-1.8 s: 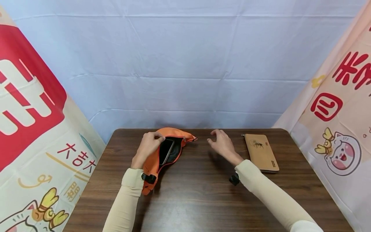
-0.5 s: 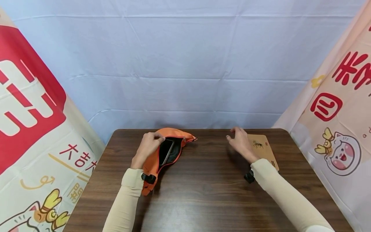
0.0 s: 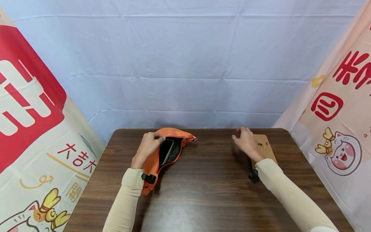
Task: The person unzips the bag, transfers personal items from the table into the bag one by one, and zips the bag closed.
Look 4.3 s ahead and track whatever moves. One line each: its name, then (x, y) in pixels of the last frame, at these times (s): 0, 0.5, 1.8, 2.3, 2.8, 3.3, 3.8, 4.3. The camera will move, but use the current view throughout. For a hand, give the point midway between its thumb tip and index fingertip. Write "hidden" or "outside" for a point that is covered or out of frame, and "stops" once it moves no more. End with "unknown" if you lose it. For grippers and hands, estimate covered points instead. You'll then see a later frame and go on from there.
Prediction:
right hand: (239, 133) (245, 133) (260, 138) (264, 140) (267, 142) (266, 145) (263, 149) (264, 148)

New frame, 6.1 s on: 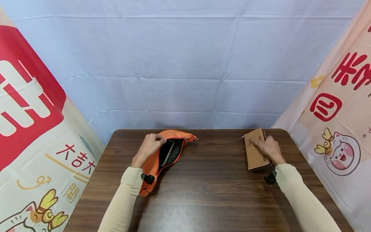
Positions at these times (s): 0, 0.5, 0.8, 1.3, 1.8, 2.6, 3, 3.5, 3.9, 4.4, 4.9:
tan long wallet: (257, 150) (257, 148) (256, 147) (255, 146) (254, 146) (253, 146) (251, 146) (250, 145) (248, 145) (247, 145) (244, 145)
right hand: (264, 140) (263, 139) (263, 138) (263, 137) (262, 136) (259, 136) (258, 135) (258, 134) (256, 134) (253, 134) (251, 134)

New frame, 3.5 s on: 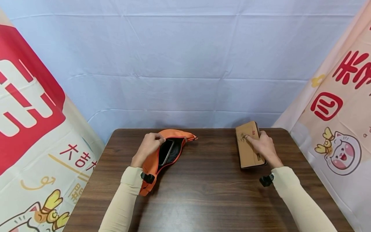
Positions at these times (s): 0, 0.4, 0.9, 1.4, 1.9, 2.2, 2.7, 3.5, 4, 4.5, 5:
tan long wallet: (250, 144) (248, 144) (247, 144) (244, 144) (239, 144) (237, 144) (235, 143) (230, 143) (226, 143) (222, 143) (218, 144)
right hand: (258, 134) (256, 133) (253, 134) (251, 133) (246, 132) (244, 131) (242, 131) (238, 130) (234, 130) (230, 130) (224, 131)

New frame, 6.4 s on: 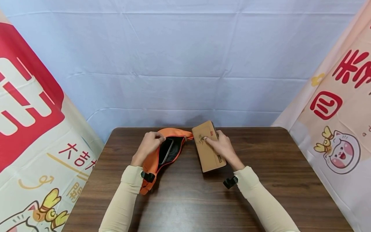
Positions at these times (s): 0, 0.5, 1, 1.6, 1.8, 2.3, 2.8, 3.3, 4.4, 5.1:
tan long wallet: (209, 146) (205, 149) (201, 151) (196, 153) (194, 154) (192, 157) (189, 159) (185, 160) (179, 163) (178, 161)
right hand: (213, 134) (209, 136) (205, 139) (199, 141) (197, 142) (194, 144) (191, 145) (187, 148) (180, 151) (179, 150)

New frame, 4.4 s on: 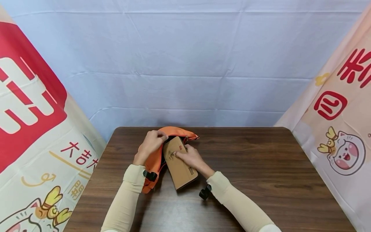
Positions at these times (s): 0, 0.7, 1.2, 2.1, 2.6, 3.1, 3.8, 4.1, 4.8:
tan long wallet: (180, 162) (179, 161) (178, 157) (175, 153) (173, 152) (171, 151) stops
right hand: (182, 151) (181, 150) (180, 148) (181, 144) (181, 142) (181, 140) (178, 141) stops

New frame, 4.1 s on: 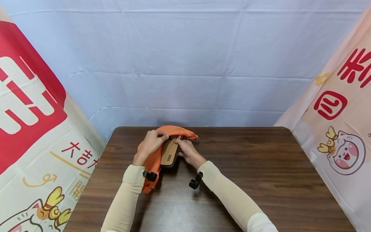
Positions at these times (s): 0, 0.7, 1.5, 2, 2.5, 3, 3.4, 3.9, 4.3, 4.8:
left hand: (173, 136) (173, 136) (174, 136) (174, 137) (175, 138) (176, 140) (177, 140) (178, 144) (179, 147) (179, 149)

